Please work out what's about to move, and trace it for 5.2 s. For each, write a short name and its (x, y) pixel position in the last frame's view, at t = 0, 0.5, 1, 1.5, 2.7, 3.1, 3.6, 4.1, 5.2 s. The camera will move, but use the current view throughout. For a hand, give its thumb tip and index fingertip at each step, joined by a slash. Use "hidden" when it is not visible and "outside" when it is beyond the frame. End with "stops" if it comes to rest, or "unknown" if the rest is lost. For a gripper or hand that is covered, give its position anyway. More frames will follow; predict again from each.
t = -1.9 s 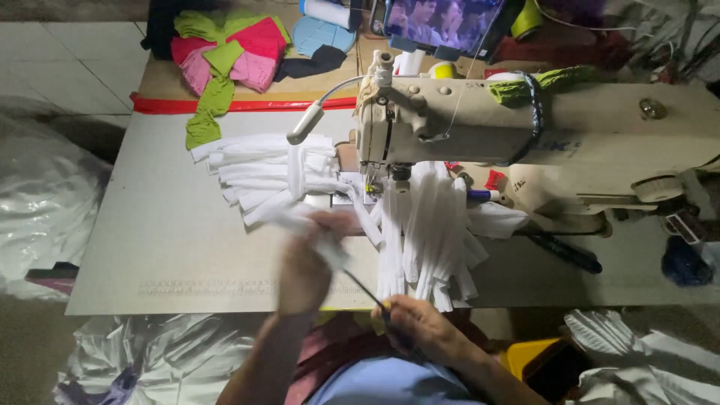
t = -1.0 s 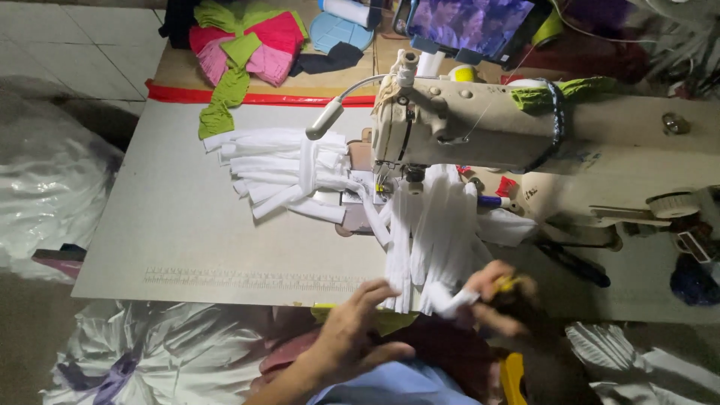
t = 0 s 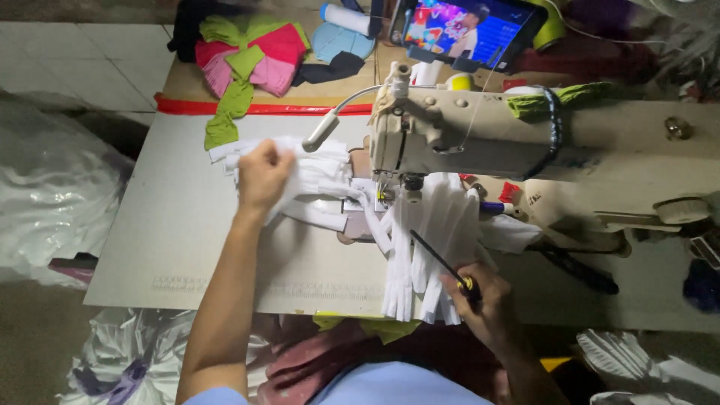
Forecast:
screwdriver with yellow and black handle: (457, 276) (450, 288) (464, 267) (460, 255) (458, 259) (463, 259) (473, 262) (465, 277) (427, 267)
white fabric strip: (286, 163) (330, 300) (320, 247) (308, 266) (328, 262) (329, 263) (331, 263) (337, 296) (335, 201)
left hand: (288, 152)/(275, 168) (342, 270)/(343, 258) (352, 248)/(345, 236) (336, 251)/(331, 245) (348, 257)/(333, 230) (346, 257)/(332, 233) (355, 264)/(354, 248) (367, 286)/(379, 268) (254, 224)/(277, 246)
right hand: (443, 285)/(456, 283) (435, 294)/(449, 299) (472, 283)/(477, 261) (469, 266)/(476, 243) (464, 268)/(474, 246) (468, 270)/(480, 246) (480, 270)/(491, 244) (472, 286)/(478, 263) (430, 284)/(429, 267)

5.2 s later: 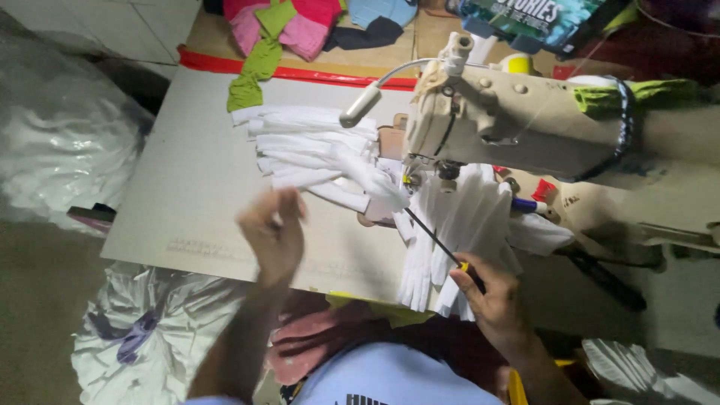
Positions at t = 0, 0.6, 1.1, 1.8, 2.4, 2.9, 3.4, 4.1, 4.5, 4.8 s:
screwdriver with yellow and black handle: (453, 258) (410, 284) (395, 277) (388, 280) (419, 286) (490, 298) (651, 299) (459, 255) (462, 277) (446, 275)
white fabric strip: (371, 180) (357, 210) (341, 205) (351, 224) (394, 244) (423, 280) (541, 272) hidden hidden hidden
white fabric strip: (339, 196) (339, 196) (339, 196) (339, 196) (339, 196) (339, 196) (339, 196) (340, 194) (341, 193) (268, 162)
left hand: (285, 196)/(304, 221) (328, 198)/(362, 225) (332, 206)/(380, 183) (331, 205)/(360, 209) (403, 239)/(429, 244) (394, 301)/(409, 270) (377, 330)/(354, 335) (365, 190)/(375, 189) (351, 196)/(346, 194) (247, 108)/(226, 108)
right hand: (456, 276)/(454, 258) (420, 310)/(413, 283) (408, 296)/(389, 288) (398, 294)/(381, 291) (429, 300)/(412, 299) (447, 305)/(474, 300) (575, 285)/(608, 294) (467, 266)/(468, 254) (458, 279)/(463, 276) (435, 291)/(451, 285)

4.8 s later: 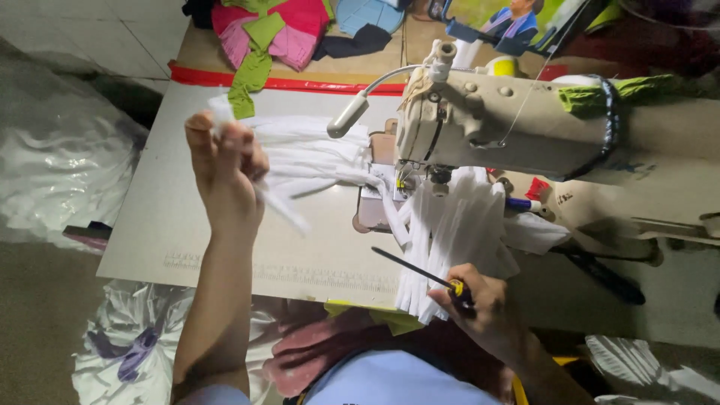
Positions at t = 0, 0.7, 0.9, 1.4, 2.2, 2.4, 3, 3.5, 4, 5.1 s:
screwdriver with yellow and black handle: (443, 282) (490, 265) (489, 267) (492, 263) (506, 286) (506, 281) (516, 286) (510, 293) (499, 292) (408, 282)
white fabric strip: (259, 180) (363, 266) (366, 268) (374, 248) (387, 275) (400, 271) (395, 282) (398, 282) (386, 283) (337, 214)
left hand: (235, 128)/(215, 129) (363, 212)/(359, 247) (370, 228)/(365, 250) (373, 235)/(377, 227) (389, 278)/(397, 270) (406, 275)/(415, 266) (426, 275)/(427, 272) (405, 278)/(407, 277) (405, 270)/(426, 257) (313, 204)/(349, 227)
right hand: (433, 299)/(449, 291) (501, 284)/(505, 258) (501, 285)/(508, 255) (502, 280)/(510, 251) (517, 291)/(524, 267) (519, 287)/(524, 268) (527, 295)/(529, 272) (520, 306)/(522, 278) (510, 308)/(510, 283) (423, 318)/(420, 273)

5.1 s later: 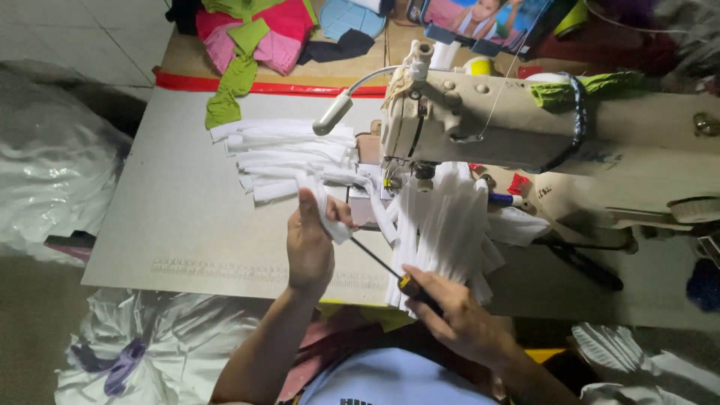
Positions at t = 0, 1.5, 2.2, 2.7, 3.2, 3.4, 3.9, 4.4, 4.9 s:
screwdriver with yellow and black handle: (394, 273) (393, 283) (382, 307) (608, 255) (535, 228) (491, 236) (491, 271) (515, 288) (459, 287)
white fabric strip: (322, 207) (357, 231) (213, 190) (477, 280) (450, 261) hidden hidden hidden hidden
white fabric strip: (378, 207) (378, 207) (378, 207) (378, 207) (378, 207) (378, 207) (384, 201) (354, 204) (275, 155)
left hand: (298, 198)/(334, 220) (356, 225)/(384, 249) (214, 199)/(239, 232) (400, 329)/(384, 332) (418, 293)/(422, 266) (349, 187)/(359, 185) (398, 205)/(382, 203) (357, 202)/(370, 199) (283, 153)/(281, 146)
right hand: (410, 307)/(405, 264) (403, 300)/(383, 286) (405, 349)/(389, 328) (536, 250)/(559, 256) (479, 247)/(496, 249) (469, 243)/(481, 244) (462, 274)/(477, 282) (480, 288)/(495, 307) (448, 312)/(462, 306)

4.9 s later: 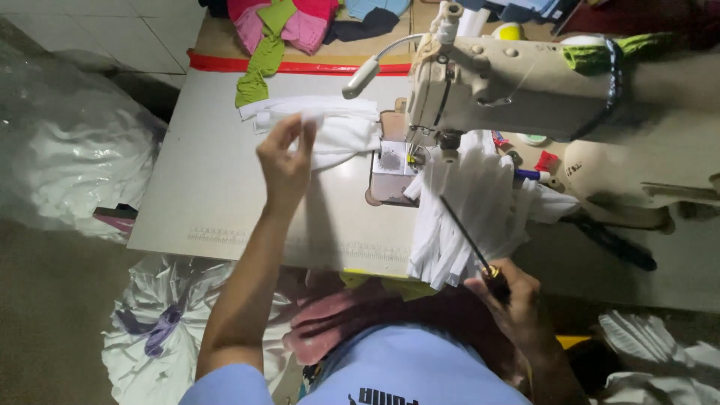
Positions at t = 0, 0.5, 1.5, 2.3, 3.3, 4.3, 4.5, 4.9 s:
screwdriver with yellow and black handle: (483, 262) (487, 250) (500, 247) (481, 236) (458, 232) (410, 248) (412, 248) (414, 243)
white fabric strip: (306, 126) (359, 225) (350, 234) (370, 219) (376, 170) (326, 136) (350, 140) (362, 171)
left hand: (313, 125)/(310, 120) (372, 218)/(375, 210) (387, 243)/(392, 234) (406, 235)/(407, 233) (340, 184)/(361, 209) (348, 164)/(384, 146) (363, 164)/(393, 195) (360, 164)/(407, 185)
right hand: (470, 286)/(484, 282) (495, 268)/(509, 238) (520, 262)/(523, 223) (497, 246)/(500, 217) (460, 254)/(467, 230) (420, 256)/(406, 267) (415, 256)/(404, 265) (416, 250)/(406, 256)

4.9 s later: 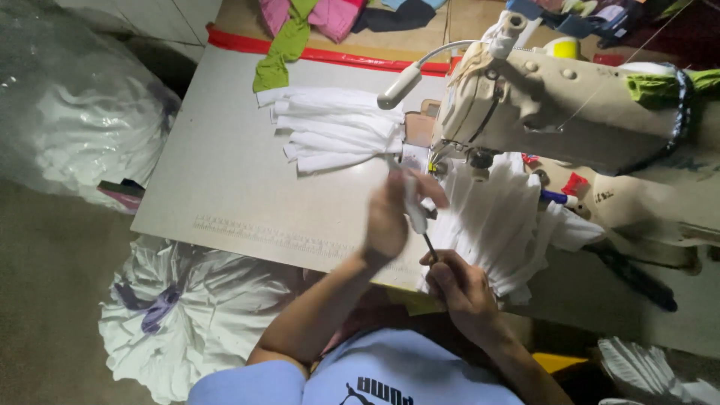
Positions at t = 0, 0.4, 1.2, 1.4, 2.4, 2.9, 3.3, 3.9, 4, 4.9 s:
screwdriver with yellow and black handle: (434, 256) (424, 262) (412, 278) (497, 262) (566, 242) (536, 283) (503, 282) (478, 256) (480, 253) (496, 259)
white fabric strip: (412, 200) (392, 209) (336, 174) (444, 277) hidden hidden hidden hidden hidden hidden
white fabric strip: hidden hidden hidden hidden hidden hidden (353, 130) (365, 240) (374, 237) (373, 243)
left hand: (390, 172)/(439, 200) (373, 181)/(398, 204) (333, 163)/(358, 167) (408, 246)/(407, 261) (468, 314)/(507, 295) (392, 162)/(391, 164) (361, 126)/(355, 131) (374, 212)/(377, 215) (374, 214)/(378, 218) (390, 234)/(393, 234)
right hand: (437, 265)/(424, 268) (431, 274)/(415, 277) (426, 295)/(409, 309) (457, 296)/(473, 285) (537, 246)/(558, 246) (516, 291)/(531, 290) (492, 293)/(505, 285) (493, 280)/(498, 249) (493, 276)/(500, 245) (510, 269)/(520, 244)

